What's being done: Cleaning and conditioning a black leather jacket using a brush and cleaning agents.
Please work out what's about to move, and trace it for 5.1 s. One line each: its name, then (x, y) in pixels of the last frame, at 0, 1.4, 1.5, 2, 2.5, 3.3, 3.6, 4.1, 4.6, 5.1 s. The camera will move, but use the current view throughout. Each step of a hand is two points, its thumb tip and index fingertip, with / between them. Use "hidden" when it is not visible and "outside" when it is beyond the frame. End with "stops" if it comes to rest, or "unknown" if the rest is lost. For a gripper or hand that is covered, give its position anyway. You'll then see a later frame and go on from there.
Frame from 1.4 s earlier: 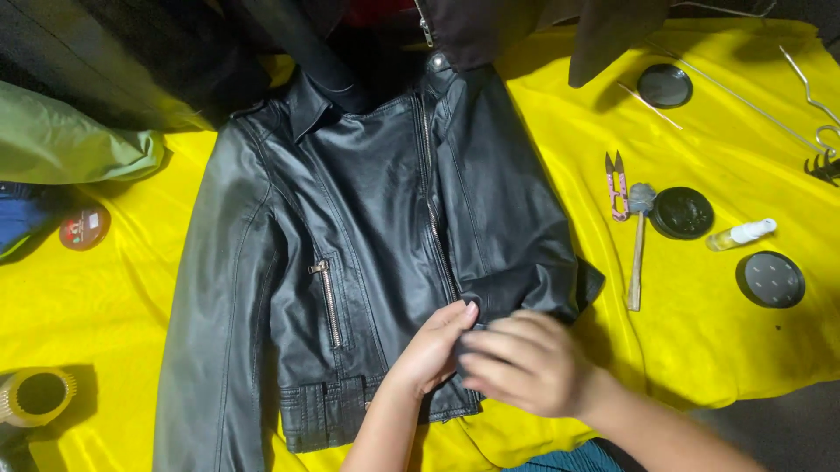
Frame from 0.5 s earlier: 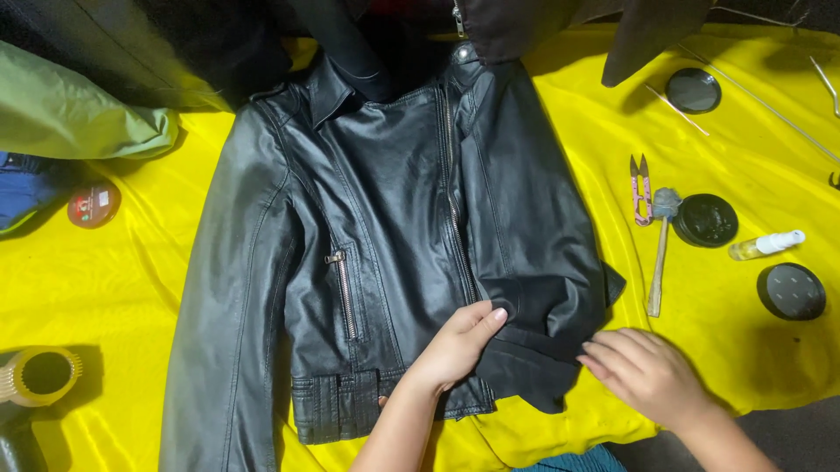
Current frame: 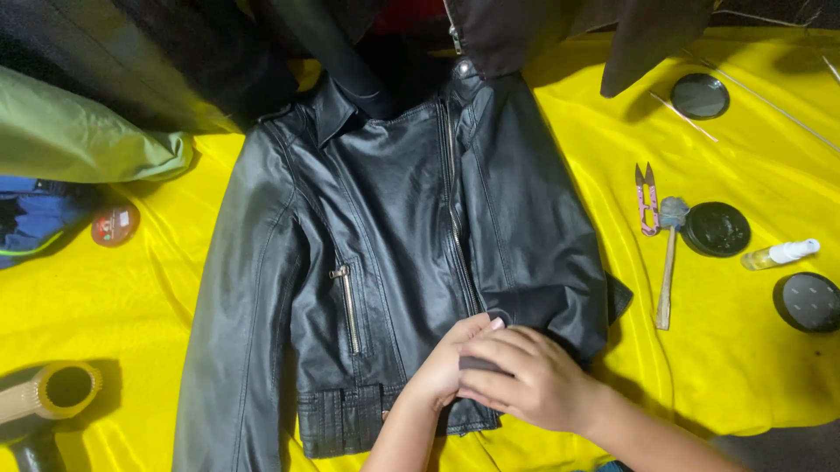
dark brown sponge pad: (483, 366) (578, 381) (600, 379) (520, 366) (765, 307) (705, 254) (657, 274) stops
wooden-handled dauber with blue-gray head: (668, 260) (668, 260) (668, 260) (668, 260) (668, 260) (668, 260) (674, 285) (757, 278) (748, 274) (595, 343)
left hand: (502, 321)/(489, 341) (512, 336)/(513, 349) (511, 335)/(525, 339) (507, 332)/(514, 341) (509, 330)/(524, 328) (506, 328)/(523, 327) (507, 329)/(522, 327) (507, 328)/(524, 327) (506, 326)/(519, 316) (488, 309)/(494, 286)
right hand: (466, 386)/(461, 375) (597, 391)/(567, 372) (625, 391)/(592, 371) (529, 379)/(514, 358) (753, 315)/(799, 287) (659, 295)/(679, 251) (693, 331)/(701, 282) (753, 300)/(743, 271) (757, 299)/(740, 270) (633, 405)/(636, 427)

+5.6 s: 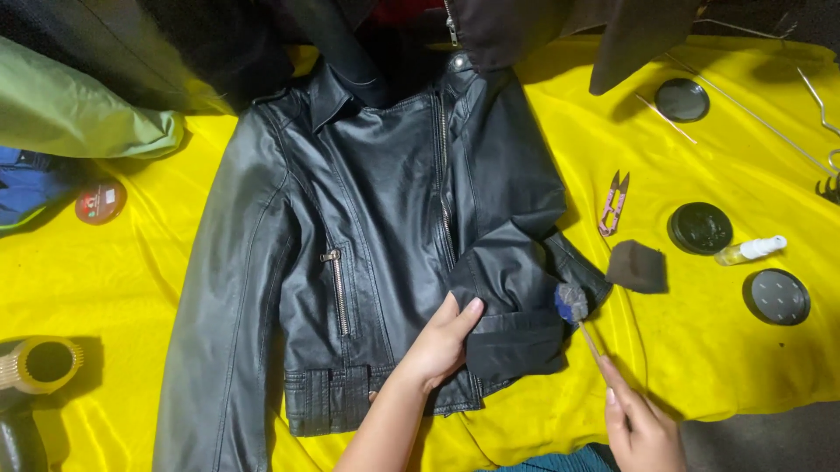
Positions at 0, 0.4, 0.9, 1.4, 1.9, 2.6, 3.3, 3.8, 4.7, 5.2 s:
wooden-handled dauber with blue-gray head: (592, 346) (558, 364) (617, 366) (638, 346) (554, 343) (516, 346) (522, 331) (530, 329) (499, 348) (478, 352)
left hand: (478, 301)/(484, 277) (478, 301)/(483, 276) (481, 302)/(485, 277) (468, 297)/(478, 291) (463, 316)/(424, 282) (494, 331)/(478, 301) (491, 328)/(477, 305) (482, 321)/(486, 301) (446, 344)/(465, 329) (431, 318)/(457, 325)
right hand: (613, 396)/(602, 362) (581, 415)/(573, 387) (625, 412)/(620, 385) (657, 404)/(654, 379) (603, 380)/(606, 360) (575, 383)/(570, 363) (576, 355)/(579, 344) (596, 357)/(594, 345) (564, 379)/(549, 356) (532, 386)/(521, 366)

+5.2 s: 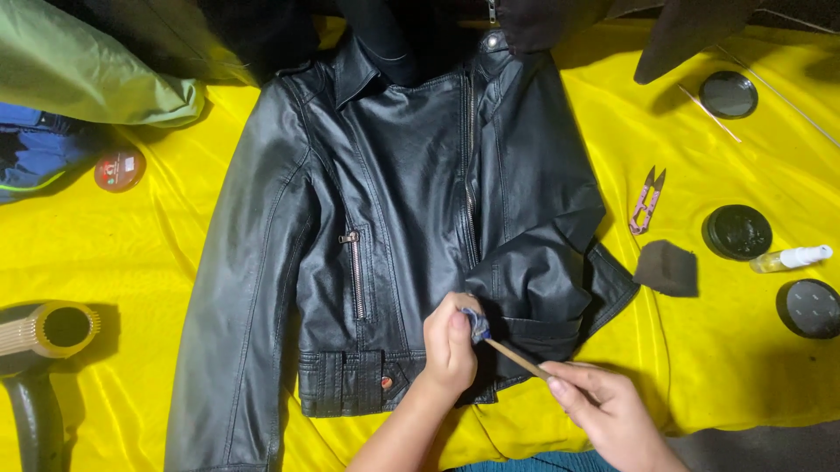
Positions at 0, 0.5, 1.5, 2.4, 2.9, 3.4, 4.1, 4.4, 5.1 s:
wooden-handled dauber with blue-gray head: (512, 355) (509, 330) (509, 340) (507, 343) (513, 341) (501, 344) (499, 341) (492, 338) (508, 346)
left hand: (457, 313)/(482, 322) (432, 270)/(453, 314) (479, 291)/(462, 313) (495, 301)/(466, 316) (474, 309)/(504, 291) (479, 296)/(487, 312) (470, 299)/(488, 316) (467, 291)/(485, 312) (490, 308)/(504, 322)
right hand: (552, 387)/(541, 366) (565, 369)/(550, 357) (559, 386)/(544, 358) (530, 384)/(527, 354) (533, 369)/(531, 346) (517, 377)/(516, 351) (515, 362)/(502, 343) (505, 367)/(500, 339) (521, 370)/(516, 348)

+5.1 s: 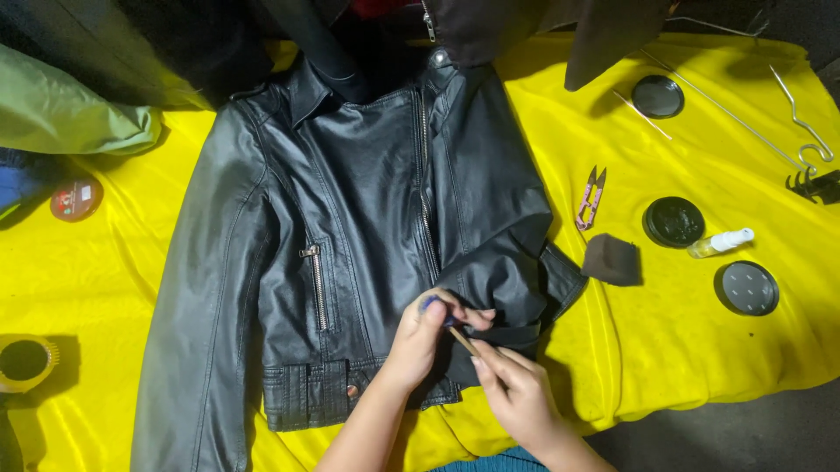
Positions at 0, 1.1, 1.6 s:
wooden-handled dauber with blue-gray head: (463, 341) (683, 321) (681, 261)
left hand: (440, 304)/(457, 318) (459, 295)/(444, 312) (455, 296)/(437, 318)
right hand: (478, 363)/(473, 343) (688, 349)/(692, 337) (679, 294)/(710, 270)

